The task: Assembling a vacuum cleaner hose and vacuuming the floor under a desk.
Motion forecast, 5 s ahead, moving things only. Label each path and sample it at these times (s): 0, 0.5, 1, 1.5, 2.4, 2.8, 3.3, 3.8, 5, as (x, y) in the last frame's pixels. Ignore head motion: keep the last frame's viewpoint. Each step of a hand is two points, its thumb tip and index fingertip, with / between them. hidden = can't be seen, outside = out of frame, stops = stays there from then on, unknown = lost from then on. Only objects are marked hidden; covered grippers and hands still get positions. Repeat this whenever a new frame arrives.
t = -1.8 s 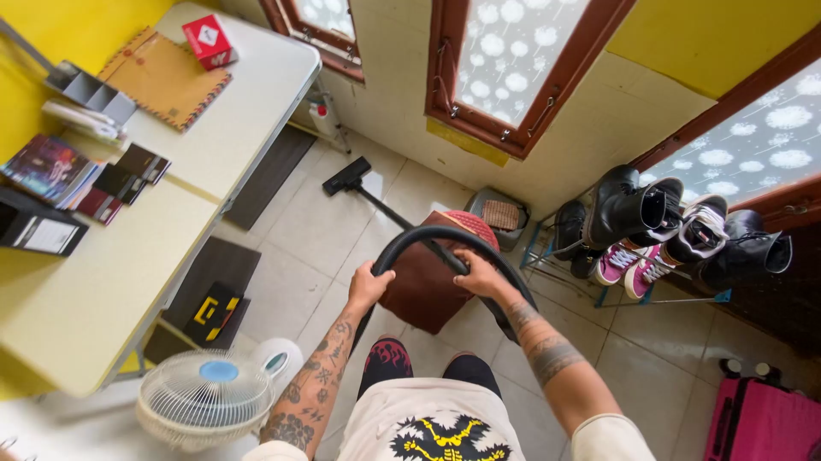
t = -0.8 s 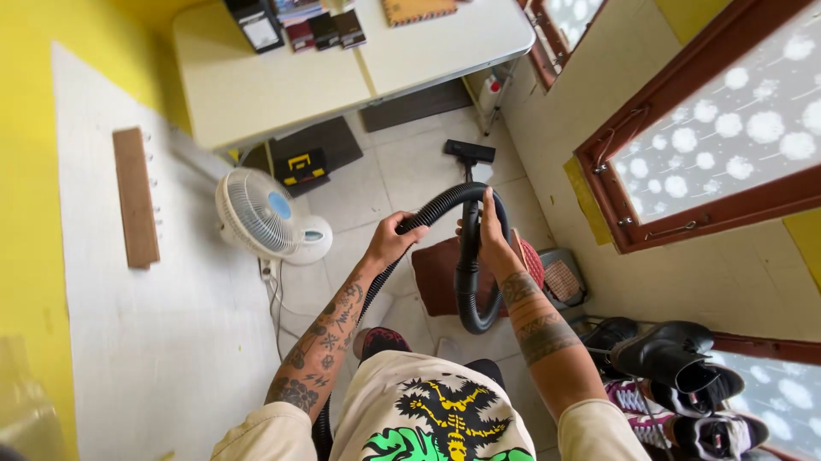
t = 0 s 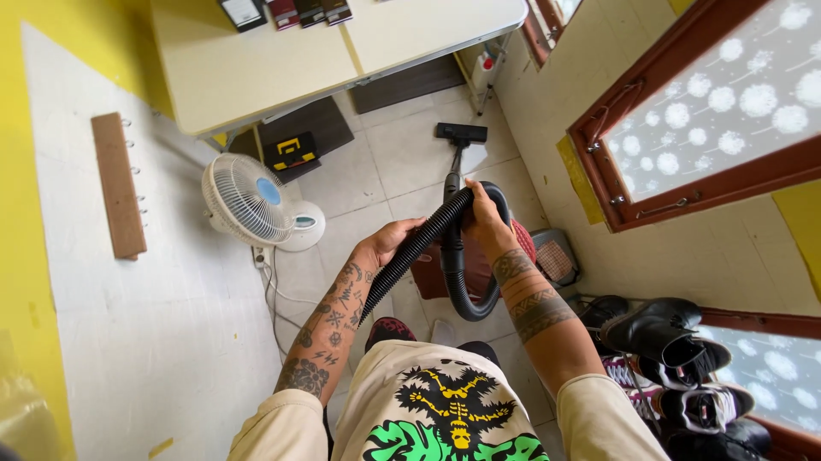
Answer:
black vacuum hose with wand and floor nozzle: (458, 202) (440, 197) (448, 249) (444, 267) (408, 249) (384, 258) (376, 261) (448, 269) (406, 310)
left hand: (425, 217)/(443, 230) (409, 190)/(406, 198) (350, 210)/(347, 214) (356, 293)/(344, 290) (358, 252)/(346, 263) (310, 261)/(308, 279) (334, 258)/(330, 270) (343, 262)/(336, 271) (341, 309)/(340, 318)
right hand: (468, 178)/(462, 195) (453, 162)/(446, 168) (473, 171)/(473, 176) (457, 199)/(463, 195) (430, 190)/(428, 191) (389, 194)/(382, 193) (390, 206)/(390, 207) (459, 188)/(456, 189) (481, 290)/(486, 267)

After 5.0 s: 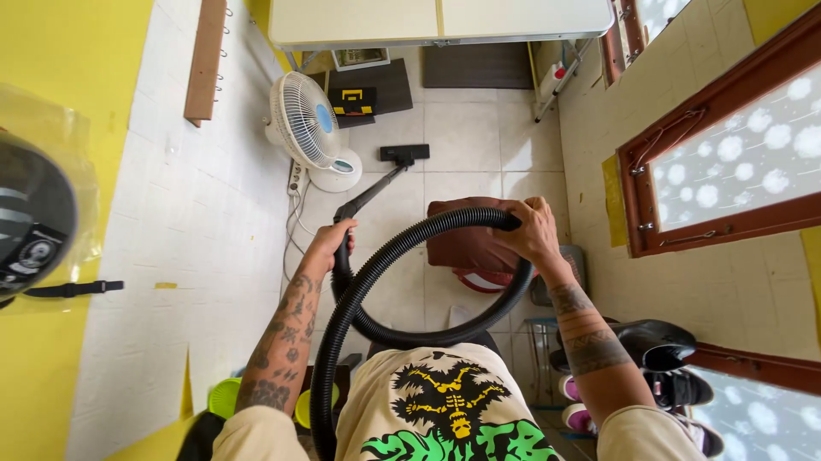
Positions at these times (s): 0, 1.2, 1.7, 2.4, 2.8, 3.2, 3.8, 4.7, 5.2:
black vacuum hose with wand and floor nozzle: (417, 234) (402, 219) (417, 202) (424, 175) (392, 152) (362, 166) (390, 163) (408, 161) (424, 139)
left hand: (356, 223)/(352, 231) (364, 204)/(357, 219) (350, 200)/(346, 218) (396, 184)/(384, 198) (367, 157)/(357, 174) (334, 161)/(330, 172) (380, 149)/(376, 157) (389, 162)/(394, 147) (376, 148)/(390, 179)
right hand: (493, 229)/(505, 207) (471, 228)/(485, 224) (488, 198)/(491, 194) (494, 179)/(506, 186) (459, 151)/(471, 170) (436, 159)/(450, 178) (446, 188)/(451, 171) (465, 213)/(473, 210) (505, 153)/(514, 140)

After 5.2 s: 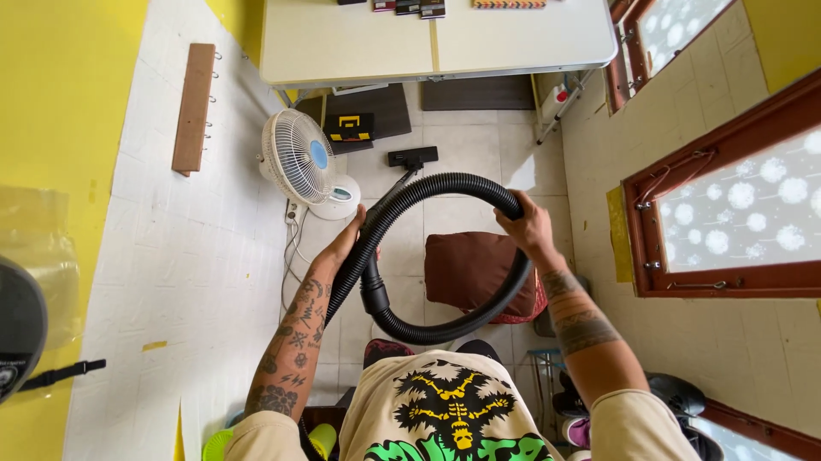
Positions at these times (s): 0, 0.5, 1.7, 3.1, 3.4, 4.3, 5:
black vacuum hose with wand and floor nozzle: (413, 193) (397, 195) (422, 205) (399, 231) (391, 221) (426, 209) (422, 198)
left hand: (361, 206)/(378, 234) (360, 203)/(358, 214) (412, 232)/(407, 232) (382, 225)/(365, 218) (368, 222)/(354, 221) (398, 221)/(381, 219) (393, 208)/(382, 213)
right hand: (499, 208)/(509, 192) (509, 232)/(507, 209) (489, 228)/(490, 206) (516, 252)/(531, 228) (491, 242)/(505, 221) (538, 207)/(539, 211) (525, 199)/(529, 208)

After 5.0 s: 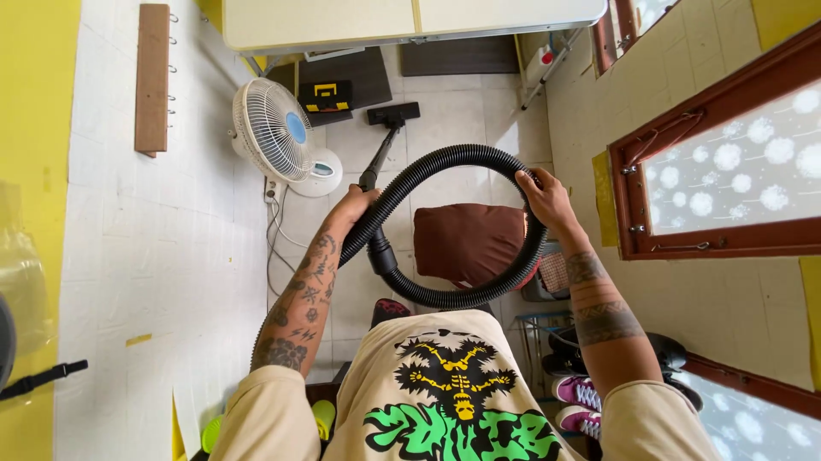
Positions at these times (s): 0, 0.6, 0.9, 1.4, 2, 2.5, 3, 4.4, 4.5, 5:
black vacuum hose with wand and floor nozzle: (410, 177) (405, 182) (414, 184) (420, 172) (478, 165) (450, 160) (454, 153) (464, 156) (466, 155) (477, 150)
left hand: (380, 189)/(369, 195) (383, 182)/(363, 183) (394, 183)/(364, 180) (378, 178)/(370, 194) (436, 168)/(408, 165) (424, 175)/(407, 186) (427, 166)/(394, 168) (447, 151)/(419, 145) (446, 152)/(419, 148) (454, 160)/(426, 161)
right hand: (519, 172)/(522, 181) (515, 184)/(521, 192) (522, 190)/(529, 195) (531, 180)/(536, 179) (589, 185)/(596, 182) (563, 150)/(558, 154) (564, 154)/(565, 160) (592, 168)/(592, 174) (591, 164)/(592, 170) (595, 134)/(592, 138)

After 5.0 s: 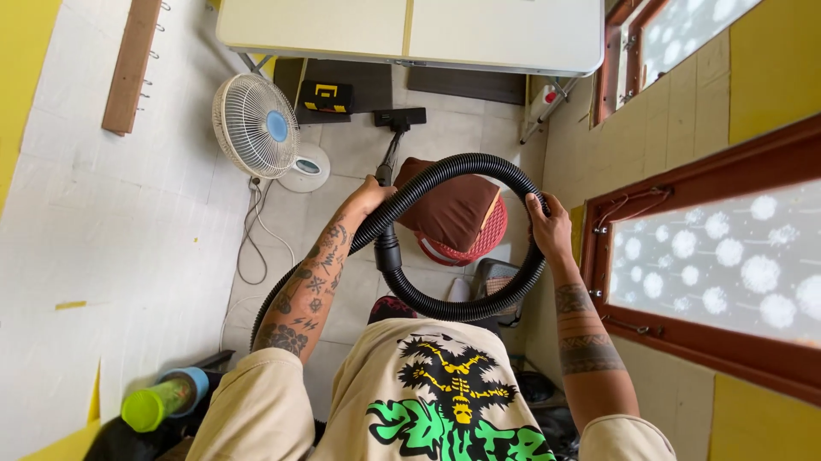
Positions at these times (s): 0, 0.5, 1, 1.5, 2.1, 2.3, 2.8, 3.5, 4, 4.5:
black vacuum hose with wand and floor nozzle: (418, 186) (393, 191) (375, 174) (396, 182) (399, 153) (397, 153) (381, 174) (418, 161) (412, 152) (414, 136)
left hand: (396, 190)/(376, 185) (377, 192)/(376, 212) (353, 173)/(365, 204) (384, 183)/(370, 191) (387, 158)/(381, 175) (383, 155)/(380, 171) (366, 177)/(358, 192) (399, 161)/(383, 155) (390, 169)/(381, 171) (405, 159)/(402, 165)
right hand: (530, 195)/(532, 197) (504, 166)/(507, 166) (480, 166)/(484, 170) (493, 178)/(495, 183) (503, 167)/(510, 172) (506, 171)/(512, 178) (490, 184)/(494, 185) (527, 179)/(530, 184) (531, 137)/(528, 145) (525, 123)/(528, 126)

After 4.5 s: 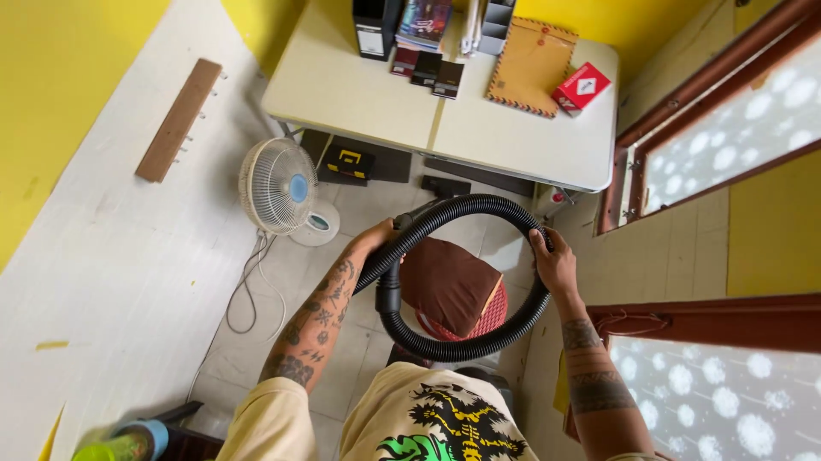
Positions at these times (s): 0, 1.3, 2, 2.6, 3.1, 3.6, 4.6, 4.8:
black vacuum hose with wand and floor nozzle: (430, 220) (423, 218) (451, 207) (480, 229) (455, 224) (412, 255) (436, 267) (453, 279)
left hand: (418, 238)/(414, 243) (409, 220)/(397, 217) (434, 217)/(423, 220) (459, 243)/(454, 246) (428, 235)/(420, 231) (388, 252)/(380, 242) (409, 268)/(398, 255) (424, 280)/(405, 257)
right hand: (534, 230)/(536, 231) (527, 235)/(531, 236) (560, 226)/(560, 227) (586, 232)/(582, 233) (554, 245)/(557, 245) (495, 290)/(505, 291) (541, 295)/(547, 293) (563, 296)/(567, 294)

